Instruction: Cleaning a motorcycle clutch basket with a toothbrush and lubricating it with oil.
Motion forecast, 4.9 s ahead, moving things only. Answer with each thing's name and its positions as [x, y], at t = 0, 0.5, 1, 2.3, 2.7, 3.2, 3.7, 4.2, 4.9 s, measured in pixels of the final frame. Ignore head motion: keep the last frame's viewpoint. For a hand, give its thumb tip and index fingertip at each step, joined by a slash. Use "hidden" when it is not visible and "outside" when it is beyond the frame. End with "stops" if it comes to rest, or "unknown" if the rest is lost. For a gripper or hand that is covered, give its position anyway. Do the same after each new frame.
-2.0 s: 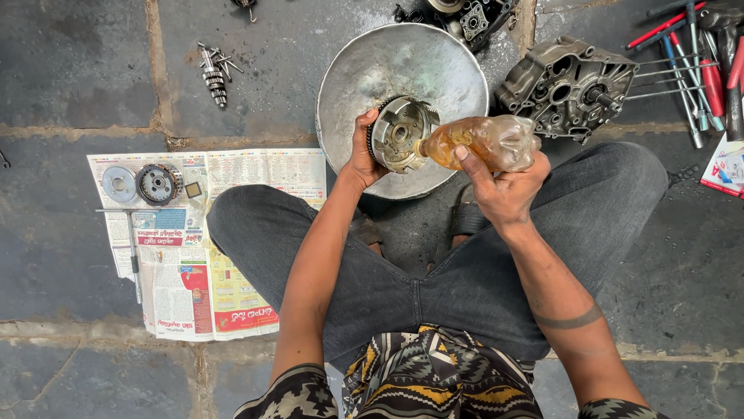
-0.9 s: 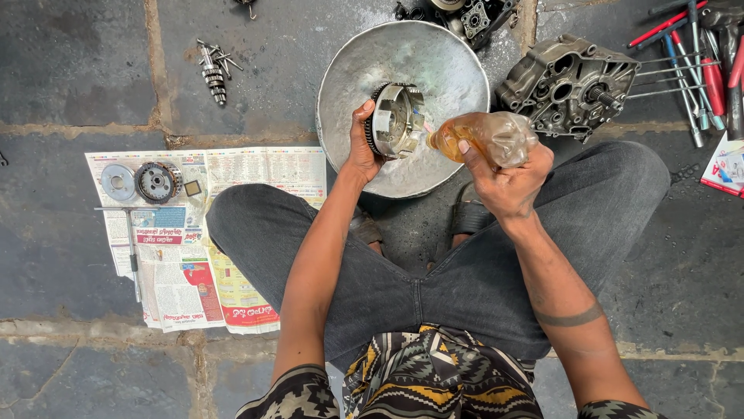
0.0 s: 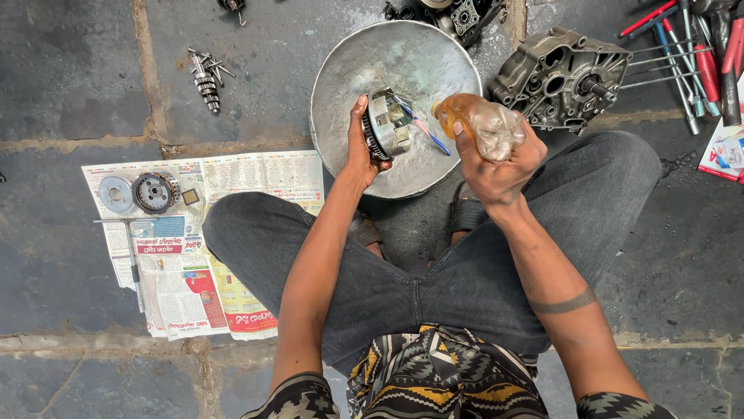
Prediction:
toothed metal clutch basket: [385, 125] [384, 126] [384, 126] [399, 119] [409, 111] [422, 109] [447, 58] [209, 87] [266, 195]
plastic bottle of amber liquid: [477, 123] [477, 126] [482, 121] [508, 123] [495, 166] [504, 159] [520, 163] stops
left hand: [362, 97]/[397, 114] [369, 104]/[385, 120] [377, 120]/[385, 95] [414, 122]/[397, 88] [427, 136]/[388, 83] [435, 146]/[402, 81] [444, 108]/[417, 26] [216, 133]/[125, 124] [261, 211]/[215, 216]
right hand: [460, 124]/[474, 117] [460, 127]/[473, 119] [468, 126]/[477, 114] [527, 118]/[501, 120] [506, 151]/[489, 158] [518, 155]/[499, 154] [429, 101]/[436, 55] [212, 137]/[181, 102] [260, 200]/[242, 193]

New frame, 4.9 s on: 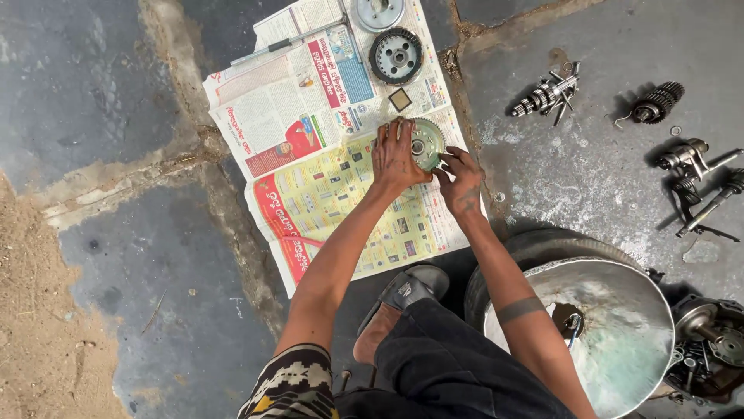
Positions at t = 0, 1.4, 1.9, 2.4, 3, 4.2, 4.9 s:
toothed metal clutch basket: [420, 145] [446, 90] [460, 163] stops
round metal flywheel disc: [695, 322] [695, 322] [695, 322] [645, 340] [660, 356] outside outside
left hand: [428, 181]/[416, 127] [477, 131]/[454, 102] [616, 397]/[650, 383] [529, 408]/[557, 393] [563, 404]/[585, 378] outside outside
right hand: [436, 171]/[441, 150] [497, 223]/[502, 204] [607, 388]/[615, 370] [636, 362]/[648, 345] [661, 361]/[673, 355] outside outside

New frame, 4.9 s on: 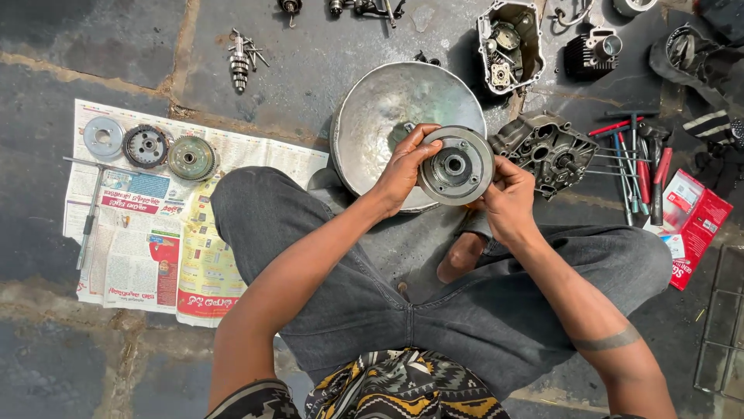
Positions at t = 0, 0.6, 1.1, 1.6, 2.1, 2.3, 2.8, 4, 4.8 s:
round metal flywheel disc: [455, 165] [454, 163] [460, 164] [407, 114] [427, 126] [435, 138] [429, 137] [407, 141] [409, 126]
left hand: [437, 143]/[446, 133] [433, 147]/[441, 141] [436, 148]/[447, 140] [376, 101]/[379, 86] [412, 114]/[414, 106] [427, 124]/[431, 120] [396, 101]/[431, 110] [378, 126]/[393, 124] [396, 108]/[404, 111]
right hand: [473, 175]/[473, 165] [498, 203]/[497, 187] [494, 209]/[493, 200] [500, 202]/[497, 196] [478, 168]/[480, 160] [467, 148]/[456, 147] [447, 160]/[450, 142] [427, 178]/[437, 155] [451, 167]/[450, 157]

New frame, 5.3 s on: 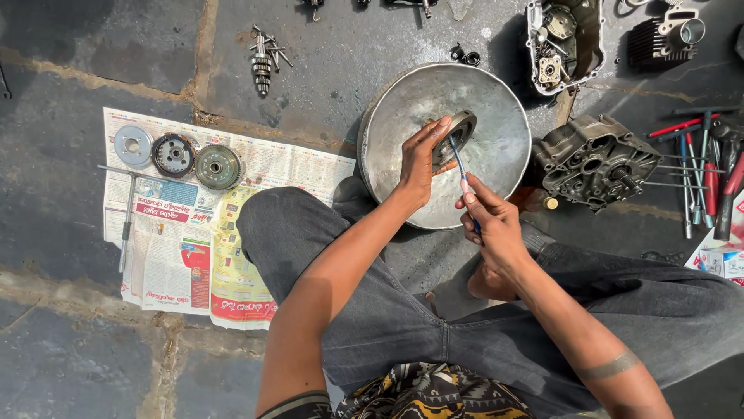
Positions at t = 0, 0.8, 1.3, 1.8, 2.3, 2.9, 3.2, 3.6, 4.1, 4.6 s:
round metal flywheel disc: [451, 140] [440, 144] [433, 146] [435, 146] [436, 145] [436, 147] [445, 146] [459, 153] [445, 140] [459, 153]
blue toothbrush: [464, 183] [471, 175] [467, 182] [460, 184] [469, 171] [479, 167] [464, 180] [474, 179] [490, 176] [483, 184]
left hand: [446, 121]/[454, 121] [429, 127]/[442, 127] [424, 125]/[435, 130] [427, 127]/[432, 134] [430, 124]/[436, 131] [427, 119]/[434, 125] [429, 124]/[441, 124] [431, 124]/[465, 129] [434, 121]/[444, 110] [449, 131]/[466, 124]
right hand: [467, 198]/[463, 176] [478, 199]/[467, 177] [471, 204]/[460, 181] [459, 207]/[454, 184] [475, 197]/[466, 170] [479, 179]/[479, 166] [465, 182]/[466, 178] [462, 189]/[465, 183] [488, 187]/[488, 163] [476, 192]/[471, 169]

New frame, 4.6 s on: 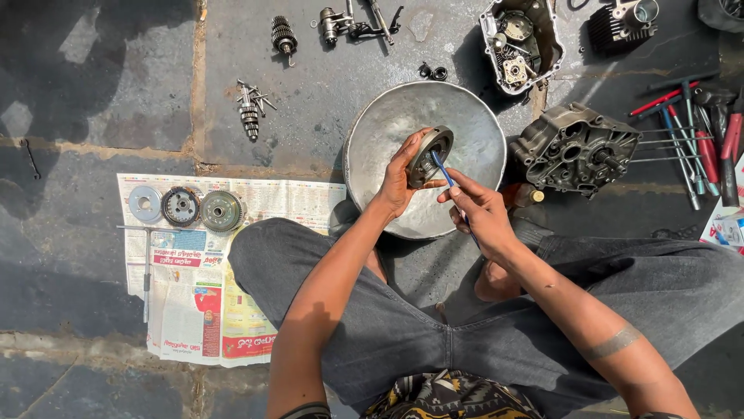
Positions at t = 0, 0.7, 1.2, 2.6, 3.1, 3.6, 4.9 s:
round metal flywheel disc: [429, 157] [425, 157] [425, 159] [420, 163] [416, 161] [418, 162] [414, 176]
blue toothbrush: [450, 183] [437, 194] [441, 182] [467, 175] [442, 181] [444, 169] [447, 183]
left hand: [413, 139]/[432, 129] [411, 142]/[427, 130] [413, 141]/[429, 131] [407, 143]/[422, 139] [404, 141]/[416, 136] [407, 139]/[420, 142] [416, 151]/[418, 156]
right hand: [453, 192]/[446, 170] [437, 205]/[431, 182] [454, 198]/[437, 176] [467, 182]/[440, 163] [451, 191]/[433, 174] [451, 181]/[436, 164] [454, 192]/[451, 181]

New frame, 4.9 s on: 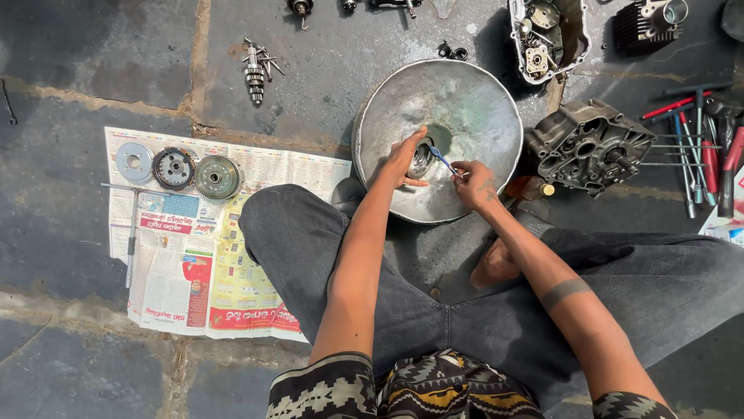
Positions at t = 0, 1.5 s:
round metal flywheel disc: [417, 156] [424, 127]
left hand: [424, 130]/[423, 136] [425, 109]/[412, 103]
right hand: [454, 176]/[453, 165] [544, 141]/[548, 140]

